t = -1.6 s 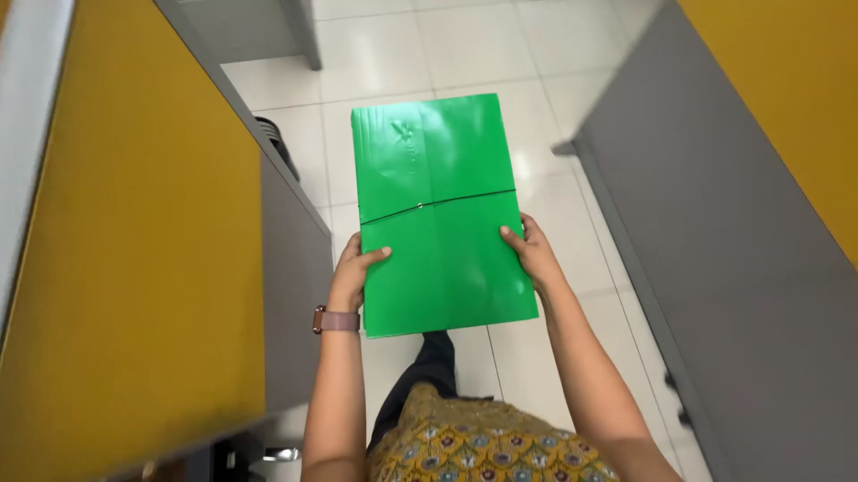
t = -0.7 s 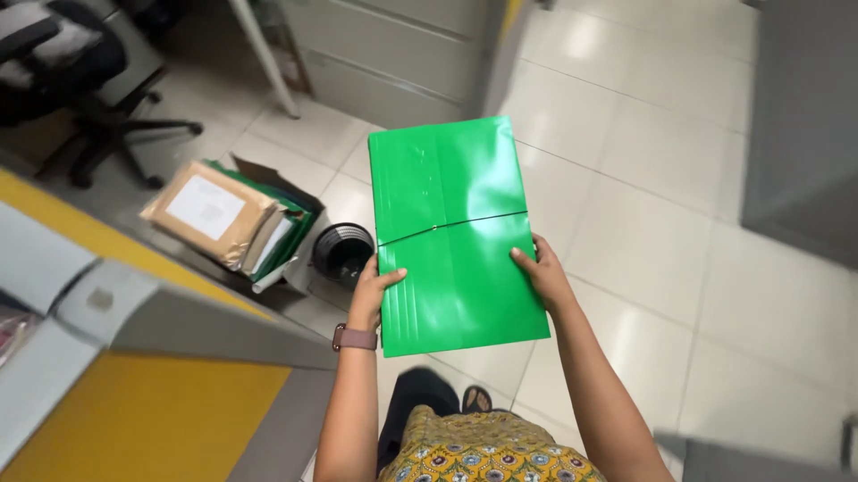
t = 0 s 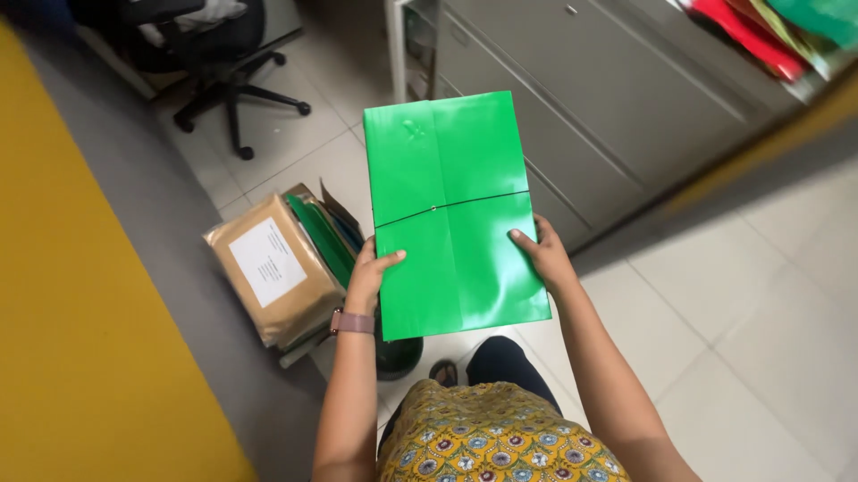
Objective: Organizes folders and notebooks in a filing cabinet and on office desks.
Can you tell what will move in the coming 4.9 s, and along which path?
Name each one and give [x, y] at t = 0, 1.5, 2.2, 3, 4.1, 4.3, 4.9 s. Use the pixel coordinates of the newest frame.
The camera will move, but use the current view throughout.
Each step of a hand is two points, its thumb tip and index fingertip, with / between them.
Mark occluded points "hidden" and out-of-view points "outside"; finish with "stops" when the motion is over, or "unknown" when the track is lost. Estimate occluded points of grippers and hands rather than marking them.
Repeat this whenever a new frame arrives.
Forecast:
stack of green folders with elastic cord: [454, 216] outside outside outside outside stops
left hand: [401, 252]/[393, 233] outside outside outside [436, 29]/[446, 24] [464, 31]/[473, 28] outside/[560, 3]
right hand: [511, 231]/[523, 213] outside outside outside [435, 28]/[459, 29] [458, 26]/[481, 26] [557, 12]/[569, 24]

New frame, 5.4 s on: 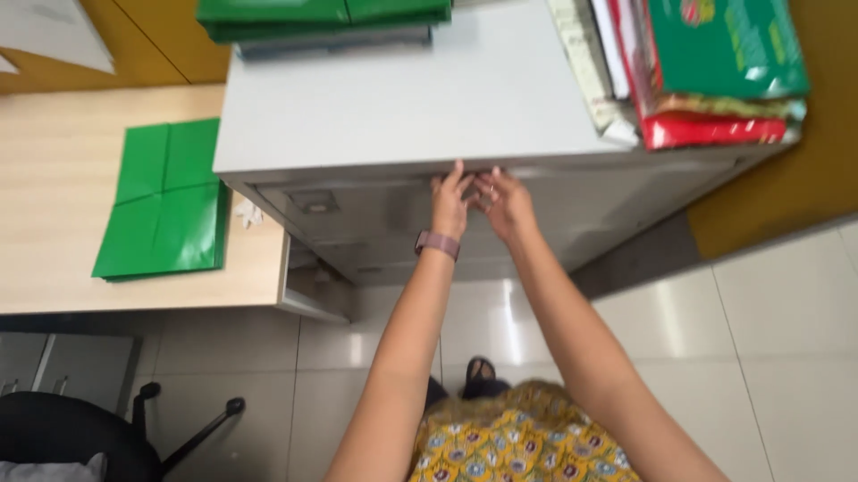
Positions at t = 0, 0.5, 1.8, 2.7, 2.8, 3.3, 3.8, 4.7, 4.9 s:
gray filing cabinet drawer: [496, 204] [517, 199] [533, 311] [527, 293] stops
bundle of dark blue folders: hidden hidden [634, 207] [634, 207] [634, 207] [634, 207] [634, 207] [650, 182] [649, 183]
left hand: [457, 164]/[446, 168] [464, 187]/[453, 177] [464, 262]/[453, 271] [410, 251]/[396, 229] [410, 252]/[396, 230] [401, 252]/[394, 232] [561, 262]/[555, 222] [565, 229]/[575, 193] [564, 230]/[571, 202]
right hand: [497, 167]/[490, 164] [498, 166]/[488, 170] [483, 253]/[492, 264] [428, 250]/[431, 237] [428, 250]/[432, 237] [454, 250]/[454, 240] [563, 263]/[568, 231] [595, 245]/[598, 206] [603, 249]/[587, 212]

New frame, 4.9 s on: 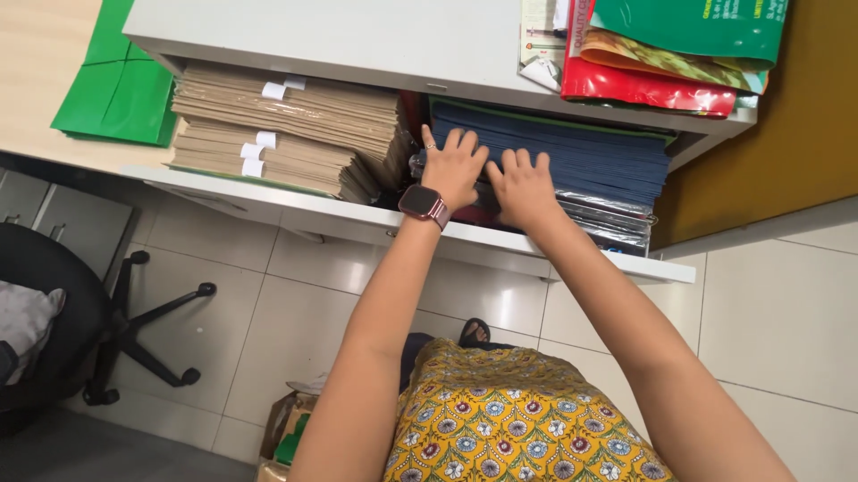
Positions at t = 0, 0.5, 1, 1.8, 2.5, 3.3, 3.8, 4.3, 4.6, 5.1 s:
plastic-wrapped red spiral notebooks: [543, 205] [535, 196] [536, 192] [529, 206] [527, 217] [517, 223] stops
left hand: [467, 186]/[479, 158] [470, 192]/[481, 165] [473, 191]/[484, 164] [470, 196]/[479, 169] [467, 203]/[477, 183] [451, 200]/[438, 191] [422, 215]/[409, 214] [405, 231]/[397, 206] [406, 231]/[401, 208] [406, 203]/[406, 193]
right hand: [504, 216]/[494, 172] [508, 203]/[503, 172] [505, 202]/[504, 171] [516, 213]/[512, 181] [510, 218]/[512, 197] [479, 203]/[498, 193] [429, 214]/[438, 215] [412, 227]/[421, 212] [419, 222]/[429, 210] [442, 202]/[447, 179]

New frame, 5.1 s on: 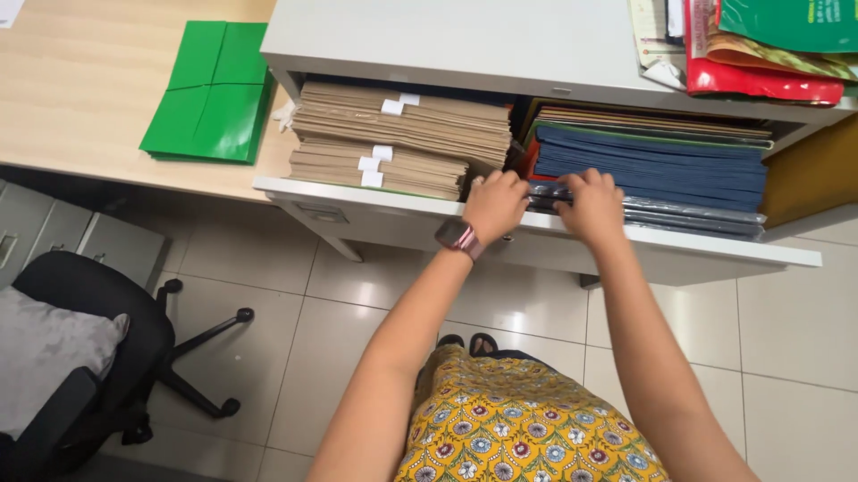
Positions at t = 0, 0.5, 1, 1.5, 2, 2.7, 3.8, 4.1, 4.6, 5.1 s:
plastic-wrapped red spiral notebooks: [643, 213] [643, 213] [643, 213] [643, 213] [643, 213] [636, 209] [641, 196] [638, 193] [634, 195] [633, 202]
left hand: [527, 202]/[525, 193] [550, 193]/[565, 148] [556, 178]/[564, 152] [557, 225]/[562, 196] [569, 222]/[571, 181] [566, 221]/[538, 178] [586, 193]/[601, 171] [579, 193]/[590, 176] [585, 188]/[603, 173] [598, 202]/[598, 193]
right hand: [558, 200]/[561, 178] [569, 199]/[589, 186] [565, 183]/[591, 181] [594, 206]/[597, 198] [591, 226]/[603, 194] [585, 210]/[610, 199] [619, 199]/[619, 181] [624, 208]/[632, 170] [636, 208]/[634, 178] [617, 221]/[632, 181]

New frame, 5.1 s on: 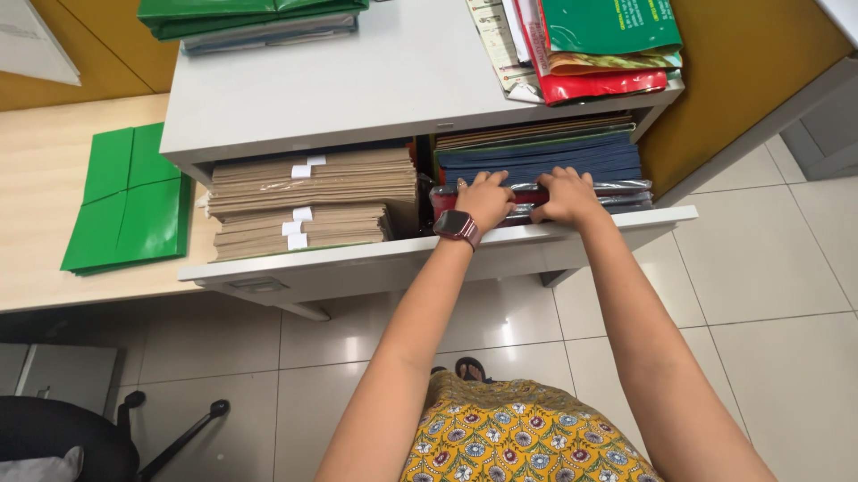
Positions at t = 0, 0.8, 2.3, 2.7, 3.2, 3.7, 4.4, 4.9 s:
plastic-wrapped red spiral notebooks: [540, 202] [537, 196] [394, 105] [356, 106] [153, 194] outside [12, 226] [23, 209]
left hand: [513, 209]/[512, 201] [512, 202]/[507, 185] [334, 146]/[328, 136] [299, 146]/[291, 142] [120, 247]/[126, 244] outside outside [20, 236]/[14, 229]
right hand: [536, 221]/[539, 183] [548, 195]/[542, 180] [451, 132]/[460, 107] [417, 110]/[430, 86] [221, 167]/[228, 145] [69, 238]/[66, 212] [96, 222]/[102, 204] [91, 221]/[114, 202]

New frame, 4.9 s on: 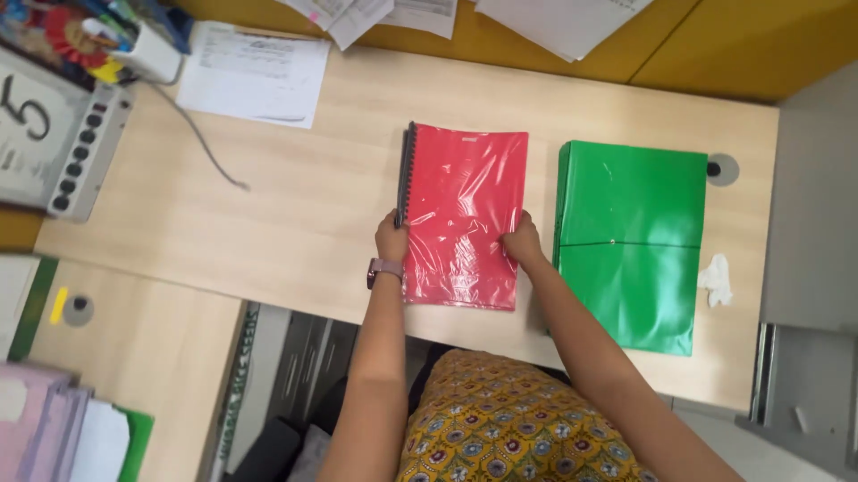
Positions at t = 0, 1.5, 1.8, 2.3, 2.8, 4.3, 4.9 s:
plastic-wrapped red spiral notebooks: [463, 216] [525, 234] stops
left hand: [406, 221]/[393, 207] outside outside outside outside outside outside
right hand: [503, 236]/[519, 212] outside outside outside outside outside outside

